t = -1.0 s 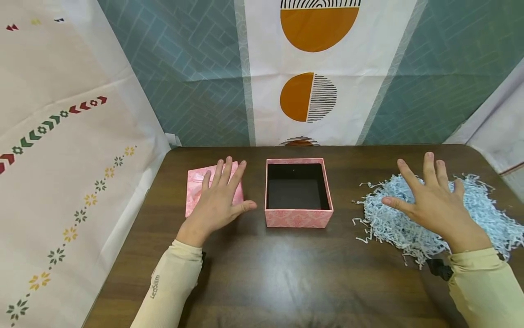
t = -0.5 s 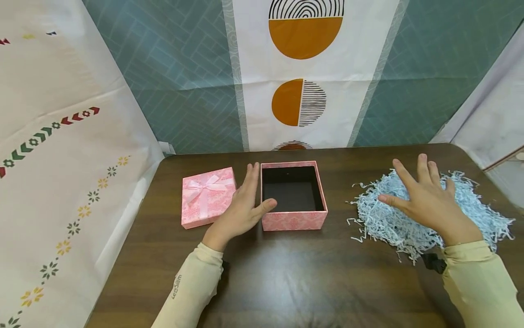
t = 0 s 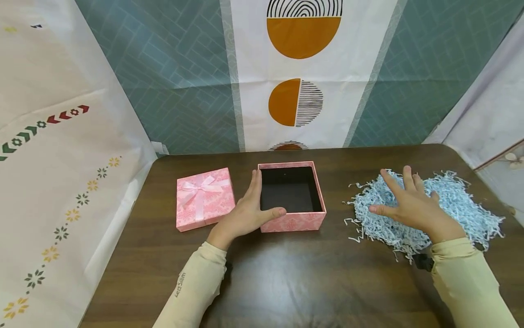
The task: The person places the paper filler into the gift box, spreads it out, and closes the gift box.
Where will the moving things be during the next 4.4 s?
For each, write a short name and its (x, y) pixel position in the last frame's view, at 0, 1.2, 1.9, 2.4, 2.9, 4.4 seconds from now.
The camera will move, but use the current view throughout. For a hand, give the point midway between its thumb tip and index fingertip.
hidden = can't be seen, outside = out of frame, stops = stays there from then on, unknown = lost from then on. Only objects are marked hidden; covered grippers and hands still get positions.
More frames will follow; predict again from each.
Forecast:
bunch of blue shredded paper: (387, 217) (391, 208) (389, 207) (399, 195) (407, 164) (298, 109)
right hand: (376, 187) (372, 198) (379, 190) (395, 174) (407, 139) (295, 88)

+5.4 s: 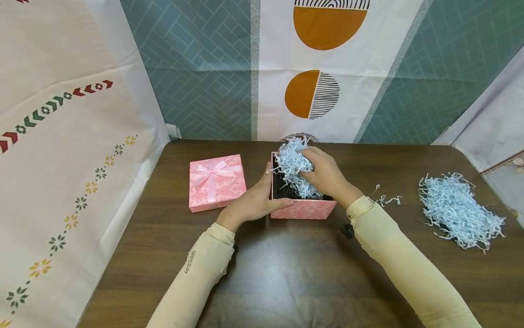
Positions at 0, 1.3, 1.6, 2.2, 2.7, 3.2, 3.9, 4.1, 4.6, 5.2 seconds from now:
bunch of blue shredded paper: (295, 167) (302, 183) stops
bunch of blue shredded paper: (458, 210) (458, 210) (458, 210) (458, 210) (465, 206) (457, 205) (457, 210) (458, 203) (443, 185) (404, 178)
right hand: (296, 163) (303, 161) (350, 158) (449, 191) (443, 194) (428, 198) (444, 189) (447, 179) (433, 163) (391, 156)

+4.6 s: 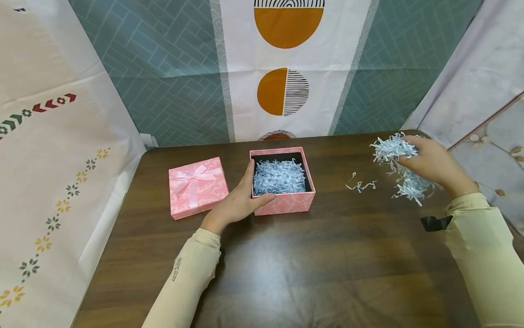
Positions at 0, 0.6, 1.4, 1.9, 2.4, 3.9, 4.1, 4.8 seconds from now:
bunch of blue shredded paper: (403, 165) (366, 162) (288, 140) (280, 168) (266, 176) (278, 175) (276, 176) (269, 175)
right hand: (398, 147) (359, 144) (282, 130) (274, 152) (265, 176) (286, 157) (281, 168) (270, 170)

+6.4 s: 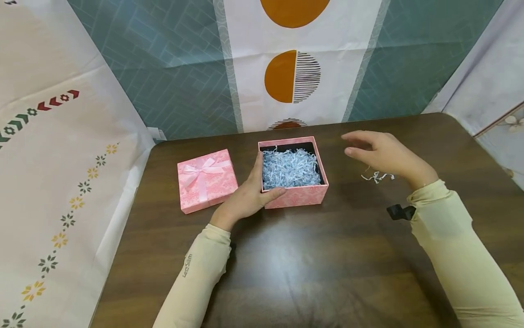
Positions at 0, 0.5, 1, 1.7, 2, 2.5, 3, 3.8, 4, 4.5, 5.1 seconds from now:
few loose blue paper strands: (377, 176) (377, 176) (377, 176) (377, 176) (377, 173) (361, 173) (359, 176) (351, 182) (348, 184) (359, 186) (310, 129)
right hand: (344, 145) (431, 181) (420, 188) (387, 180) (370, 174) (356, 176) (355, 178) (352, 188) (352, 189) (357, 177) (308, 127)

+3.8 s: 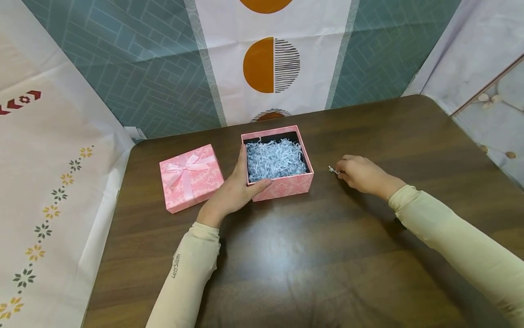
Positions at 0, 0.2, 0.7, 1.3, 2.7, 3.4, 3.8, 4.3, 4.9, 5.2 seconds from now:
few loose blue paper strands: (334, 170) (332, 171) (344, 172) (290, 118) hidden hidden hidden hidden hidden hidden
right hand: (337, 176) (337, 177) (342, 164) (289, 117) (334, 165) (338, 174) (317, 155) (294, 141) (211, 164) (210, 167)

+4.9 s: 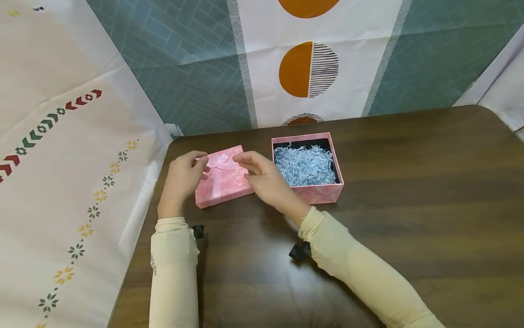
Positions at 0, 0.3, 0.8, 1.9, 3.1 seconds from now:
pink gift box lid with bow: (223, 176) (221, 174) (219, 163) (277, 140) hidden
left hand: (206, 157) (190, 177) (189, 166) (253, 156) unknown
right hand: (241, 166) (240, 168) (238, 162) (296, 153) unknown

